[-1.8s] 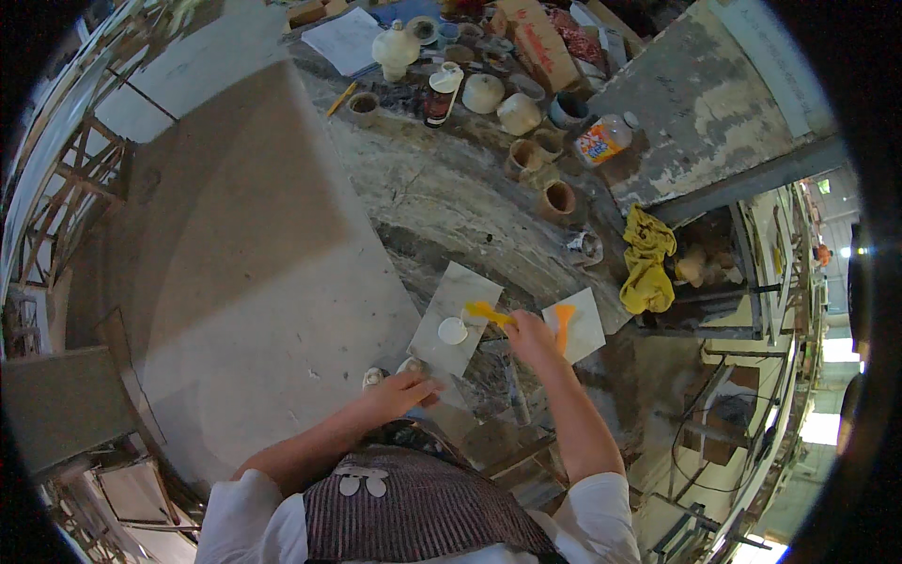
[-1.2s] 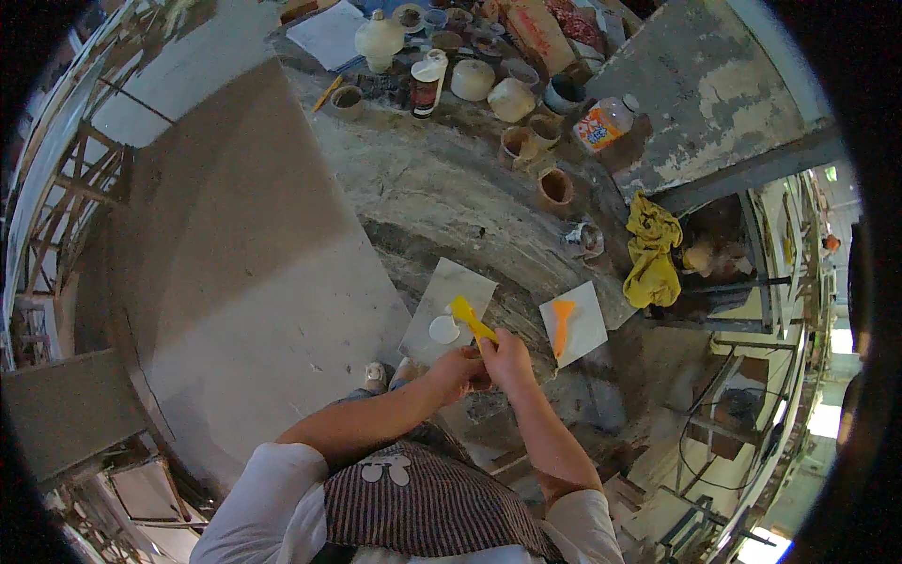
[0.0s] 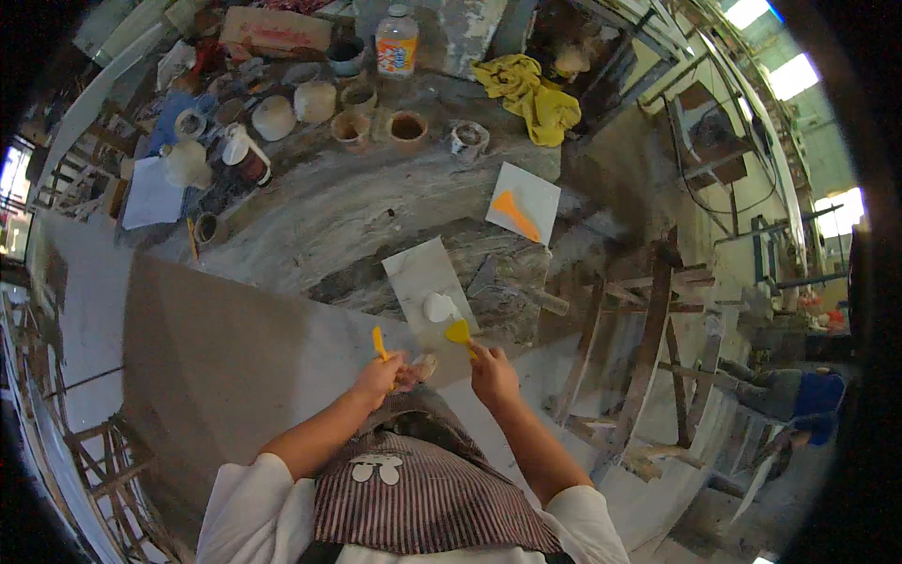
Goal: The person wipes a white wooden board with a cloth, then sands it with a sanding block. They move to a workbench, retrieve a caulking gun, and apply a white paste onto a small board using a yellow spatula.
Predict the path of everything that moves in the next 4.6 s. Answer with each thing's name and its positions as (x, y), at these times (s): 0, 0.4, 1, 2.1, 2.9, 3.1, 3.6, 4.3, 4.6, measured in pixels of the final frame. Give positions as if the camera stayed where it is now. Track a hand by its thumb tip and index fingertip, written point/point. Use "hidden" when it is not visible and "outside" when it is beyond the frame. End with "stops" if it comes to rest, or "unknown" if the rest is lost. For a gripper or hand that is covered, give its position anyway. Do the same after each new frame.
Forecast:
small rectangular marble-look mixing board: (433, 303) (428, 301) (342, 230) (312, 170) (340, 143) (355, 139) (372, 165) (391, 204) (397, 205)
yellow plastic spatula: (464, 337) (495, 303) (438, 143) (416, 149) (455, 74) (448, 74) (418, 190) (420, 251) (430, 269)
orange-yellow plastic scraper: (381, 345) (384, 332) (297, 297) (263, 257) (308, 208) (321, 196) (302, 242) (304, 275) (304, 278)
left hand: (399, 355)/(407, 360) (406, 335)/(414, 342) (324, 302)/(327, 309) (292, 262)/(301, 259) (329, 213)/(327, 219) (338, 202)/(344, 206) (333, 247)/(348, 239) (342, 282)/(361, 283) (346, 282)/(365, 277)
right hand: (475, 363)/(472, 345) (512, 330)/(508, 318) (453, 164)/(459, 153) (429, 156)/(435, 154) (483, 95)/(477, 83) (484, 96)/(473, 83) (460, 223)/(458, 199) (497, 259)/(488, 238) (503, 269)/(487, 247)

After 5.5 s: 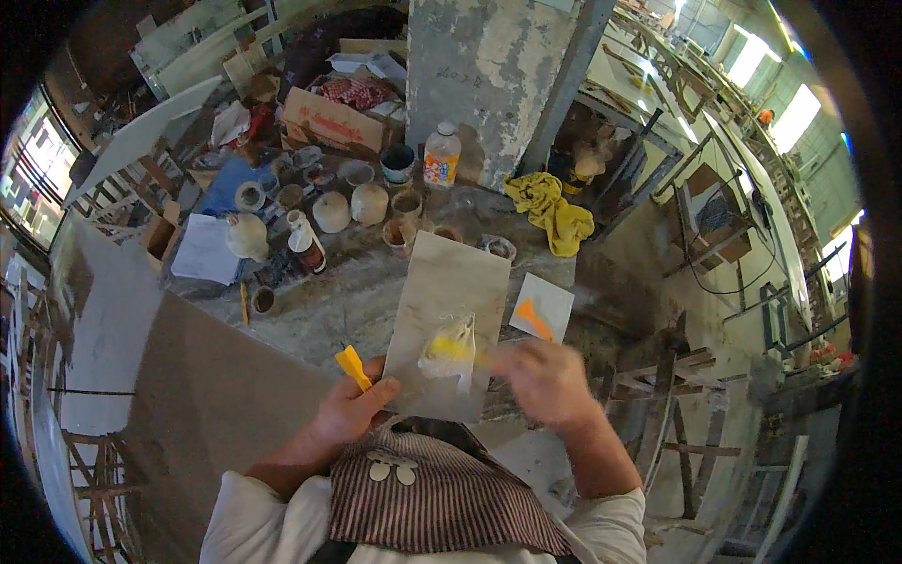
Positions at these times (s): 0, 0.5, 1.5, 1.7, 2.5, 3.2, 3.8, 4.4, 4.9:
small rectangular marble-look mixing board: (447, 327) (443, 328) (434, 336) (434, 339) (431, 368) (420, 399) (310, 433) (201, 452) (173, 454)
yellow plastic spatula: (459, 351) (441, 369) (438, 389) (438, 373) (461, 423) (427, 447) (327, 466) (191, 446) (161, 444)
orange-yellow plastic scraper: (354, 368) (349, 369) (339, 377) (338, 379) (336, 412) (331, 450) (254, 488) (200, 506) (183, 506)
left hand: (392, 375)/(407, 369) (387, 384)/(398, 373) (381, 384)/(394, 374) (376, 395)/(391, 381) (380, 428)/(387, 405) (371, 457)/(379, 439) (285, 490)/(291, 474) (210, 504)/(217, 494) (189, 502)/(191, 485)
right hand: (517, 366)/(505, 348) (509, 372)/(496, 359) (499, 384)/(484, 364) (503, 380)/(489, 365) (515, 411)/(503, 397) (491, 435)/(481, 423) (373, 453)/(349, 445) (212, 457)/(195, 457) (174, 447)/(161, 450)

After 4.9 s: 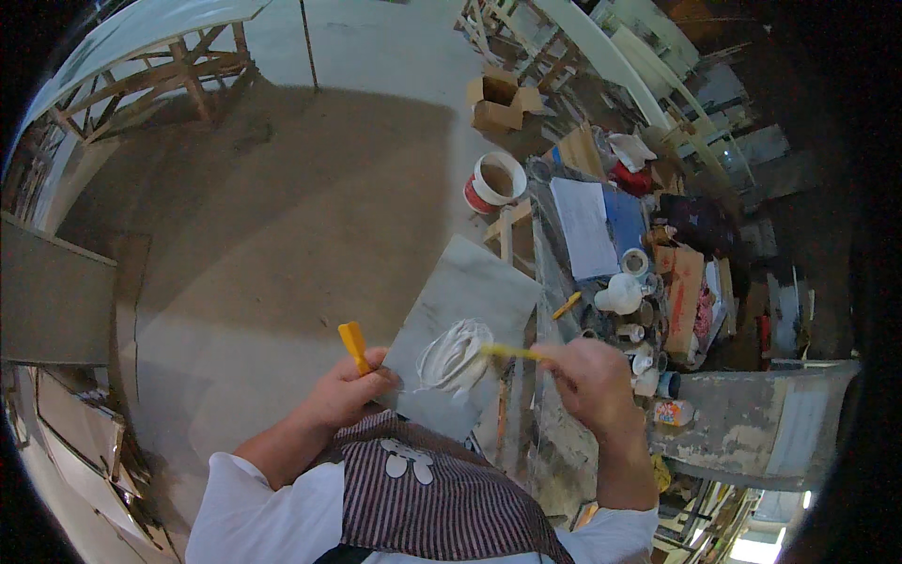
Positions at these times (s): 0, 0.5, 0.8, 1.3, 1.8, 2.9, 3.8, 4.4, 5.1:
small rectangular marble-look mixing board: (459, 336) (454, 316) (452, 310) (438, 290) (433, 264) (469, 296) (493, 306) (479, 294) (496, 315)
yellow plastic spatula: (510, 352) (497, 335) (489, 311) (485, 305) (478, 351) (508, 345) (522, 359) (541, 355) (538, 340)
orange-yellow plastic scraper: (354, 347) (350, 327) (356, 325) (363, 317) (366, 343) (390, 306) (402, 322) (397, 332) (398, 352)
left hand: (392, 377)/(409, 361) (390, 354)/(405, 342) (386, 351)/(399, 344) (392, 335)/(404, 332) (404, 346)/(415, 326) (418, 334)/(430, 333) (430, 348)/(446, 341) (430, 344)/(442, 332) (431, 367)/(448, 348)
right hand: (531, 389)/(517, 369) (518, 364)/(511, 347) (516, 351)/(503, 331) (510, 343)/(505, 317) (498, 375)/(482, 370) (533, 380)/(525, 356) (557, 387)/(545, 353) (556, 385)/(550, 373) (552, 365)/(541, 350)

